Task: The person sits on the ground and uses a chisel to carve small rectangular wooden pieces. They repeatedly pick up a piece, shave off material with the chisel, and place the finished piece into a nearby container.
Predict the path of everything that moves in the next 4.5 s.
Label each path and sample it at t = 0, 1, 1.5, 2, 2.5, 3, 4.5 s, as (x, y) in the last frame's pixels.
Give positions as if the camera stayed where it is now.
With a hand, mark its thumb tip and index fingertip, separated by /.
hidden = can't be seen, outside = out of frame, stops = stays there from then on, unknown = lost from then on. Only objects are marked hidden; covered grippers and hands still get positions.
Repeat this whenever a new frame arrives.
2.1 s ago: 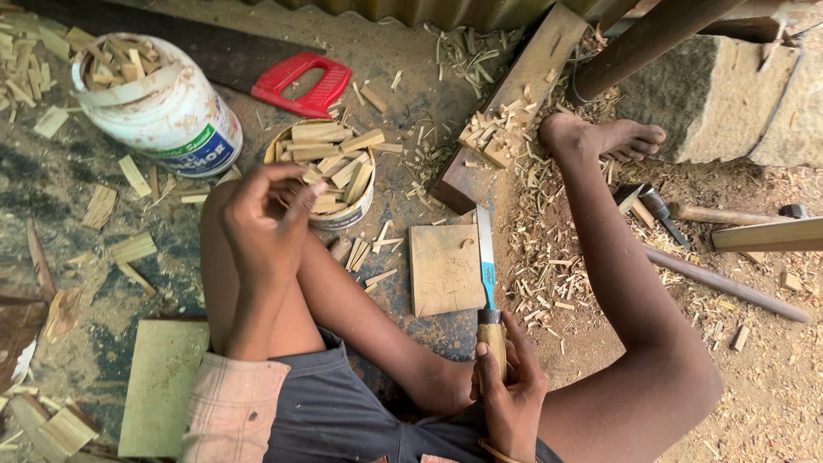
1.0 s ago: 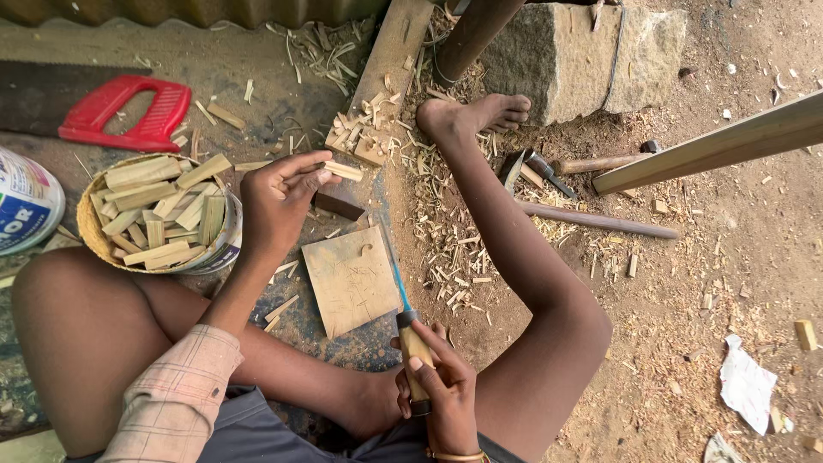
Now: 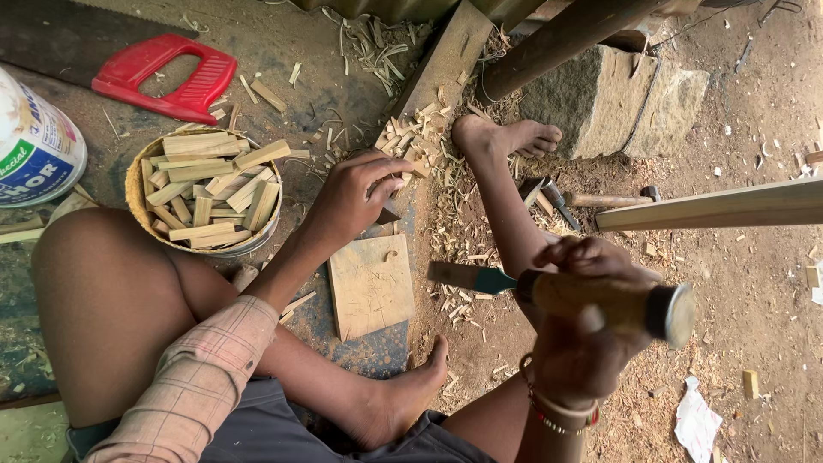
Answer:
chisel with blue blade and wooden handle: (534, 287) (501, 178) (503, 176) (536, 174) (493, 168) (458, 236) (409, 316)
small rectangular wooden piece: (400, 177) (408, 193) (403, 193) (413, 185) (402, 187) (382, 182) (406, 185)
left hand: (397, 185)/(410, 167) (399, 197)/(412, 180) (400, 191)/(406, 183) (396, 190)/(410, 177) (384, 181)/(396, 167) (367, 205)/(372, 191) (390, 251)/(398, 226)
right hand: (579, 302)/(588, 275) (546, 121)/(555, 144) (531, 102)/(548, 126) (498, 116)/(517, 119) (515, 117)/(531, 133) (462, 276)/(493, 224) (398, 365)/(423, 323)

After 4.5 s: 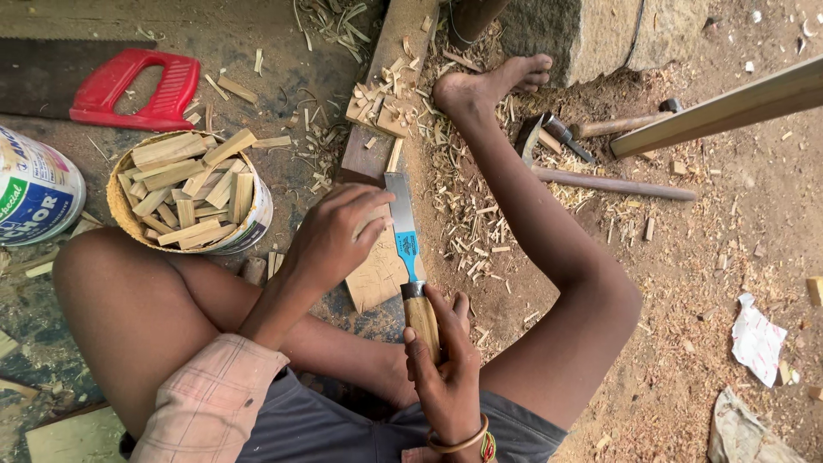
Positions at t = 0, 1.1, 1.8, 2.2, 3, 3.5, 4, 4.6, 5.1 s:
chisel with blue blade and wooden handle: (413, 283) (394, 254) (402, 244) (442, 266) (431, 257) (422, 252) (417, 252) (399, 262) (393, 253)
small rectangular wooden piece: (395, 156) (395, 156) (390, 154) (387, 154) (394, 157) (384, 144) stops
left hand: (385, 222)/(388, 195) (415, 271)/(391, 199) (403, 212)/(390, 157) (385, 171)/(384, 160) (389, 177)/(381, 162) (384, 165)/(364, 170) (378, 169)/(366, 153) (390, 232)/(386, 195) (398, 240)/(383, 178)
right hand: (409, 332)/(429, 288) (390, 315)/(411, 275) (399, 290)/(422, 252) (436, 307)/(458, 272) (428, 295)/(445, 260) (425, 295)/(441, 256) (420, 301)/(436, 261) (405, 310)/(419, 268) (397, 295)/(415, 258)

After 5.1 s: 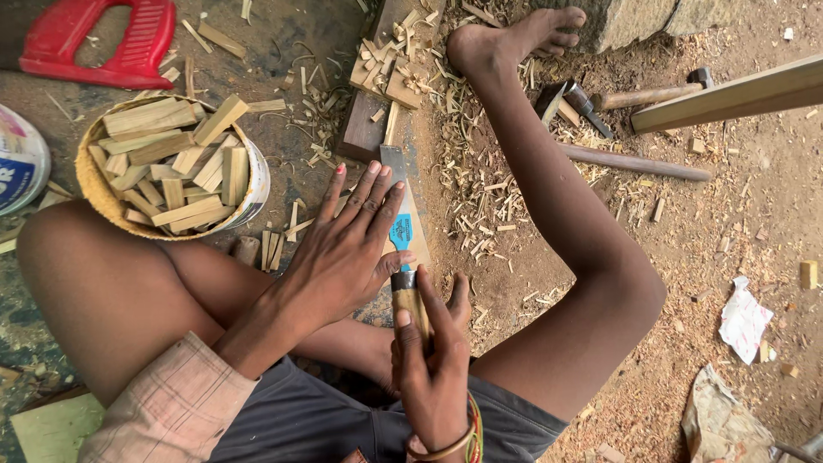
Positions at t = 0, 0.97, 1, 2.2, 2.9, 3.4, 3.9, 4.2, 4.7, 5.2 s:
chisel with blue blade and wooden handle: (404, 268) (415, 256) (421, 257) (422, 244) (417, 277) (409, 271) (400, 244) (401, 253) (410, 271) (404, 265)
small rectangular wooden piece: (392, 125) (392, 125) (392, 125) (383, 146) hidden hidden (385, 135) stops
left hand: (411, 253)/(396, 181) (388, 186)/(392, 144) (383, 180)/(389, 141) (377, 159)/(374, 151) (397, 222)/(396, 195) (414, 255)/(404, 213) (422, 254)/(401, 188) (425, 258)/(407, 191) (423, 256)/(403, 202) (413, 238)/(400, 189)
right hand: (407, 315)/(427, 272) (409, 294)/(439, 251) (415, 300)/(448, 256) (423, 288)/(442, 245) (423, 326)/(441, 277) (415, 320)/(429, 274) (399, 291)/(423, 256) (397, 299)/(414, 266) (415, 320)/(430, 277) (407, 305)/(420, 264)

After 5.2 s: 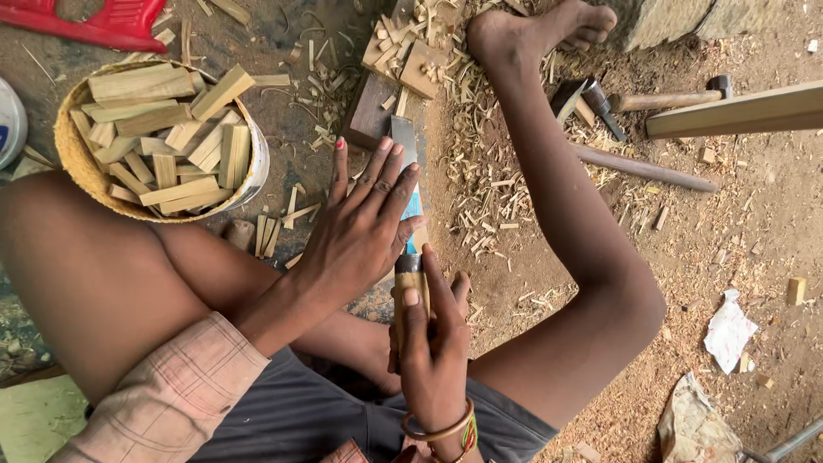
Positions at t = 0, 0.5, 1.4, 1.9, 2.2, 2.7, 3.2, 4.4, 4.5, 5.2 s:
chisel with blue blade and wooden handle: (409, 248) (403, 226) (434, 266) (423, 262) (407, 261) (394, 243) (433, 282) (407, 255) (405, 251) (414, 250)
small rectangular wooden piece: (401, 103) (402, 118) (404, 139) (400, 121) stops
left hand: (422, 219)/(412, 164) (420, 201)/(415, 144) (386, 148)/(378, 134) (385, 149)/(377, 123) (404, 247)/(397, 207) (412, 259)/(401, 184) (403, 203)/(395, 148) (402, 216)/(396, 183) (411, 242)/(395, 188) (377, 182)/(369, 129)
right hand: (410, 292)/(426, 248) (395, 271)/(419, 230) (433, 315)/(452, 267) (428, 310)/(443, 264) (415, 311)/(427, 262) (392, 296)/(415, 259) (434, 330)/(468, 291) (414, 303)/(427, 261) (411, 297)/(424, 256) (413, 299)/(435, 249)

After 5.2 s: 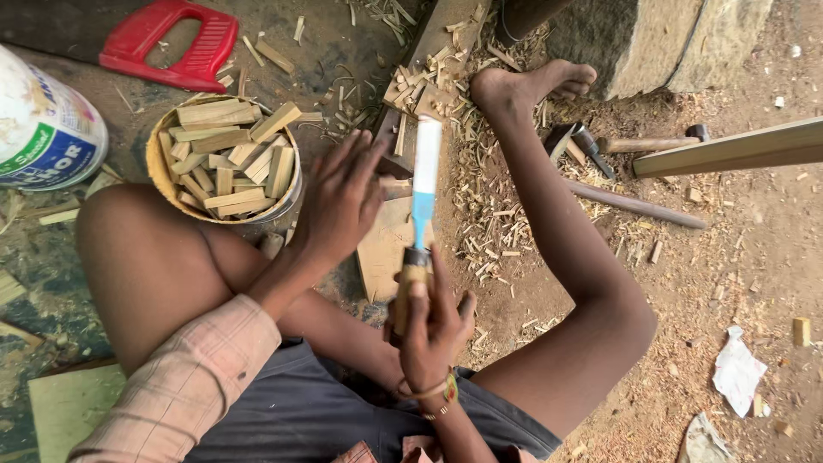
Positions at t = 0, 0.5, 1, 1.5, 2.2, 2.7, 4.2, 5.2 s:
chisel with blue blade and wooden handle: (418, 242) (470, 276) (435, 275) (440, 263) (439, 241) (425, 234) (445, 292) (436, 291)
small rectangular wooden piece: (400, 135) (407, 148) (430, 166) (426, 157) (415, 160) (417, 148) (364, 249) hidden
left hand: (388, 187)/(382, 142) (400, 163)/(388, 160) (412, 180)/(404, 181) (416, 168)/(409, 171) (409, 166)/(405, 163) (412, 169)/(410, 164) (351, 246)/(352, 238) (270, 171)/(266, 154)
right hand: (417, 283)/(437, 242) (469, 315)/(487, 276) (438, 315)/(450, 278) (445, 301)/(454, 264) (443, 274)/(455, 241) (423, 265)/(442, 234) (452, 320)/(457, 292) (438, 324)/(450, 288)

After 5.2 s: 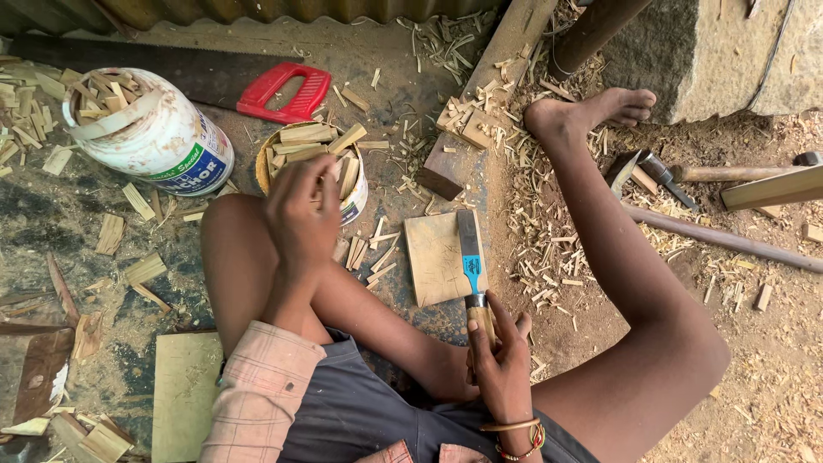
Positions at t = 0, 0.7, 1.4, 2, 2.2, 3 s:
chisel with blue blade and wooden handle: (475, 295) (477, 290) (528, 284) (533, 124) (554, 139) (517, 118)
small rectangular wooden piece: hidden (306, 149) (441, 154) (458, 160) (453, 167) (455, 167)
left hand: (334, 170)/(331, 156) (316, 158)/(307, 140) (434, 147)/(442, 137) (449, 165)/(456, 153) stops
right hand: (474, 325)/(489, 295) (478, 319)/(488, 289) (498, 327)/(523, 254) (539, 118)/(562, 75) (565, 111)/(597, 84) (518, 68)/(550, 68)

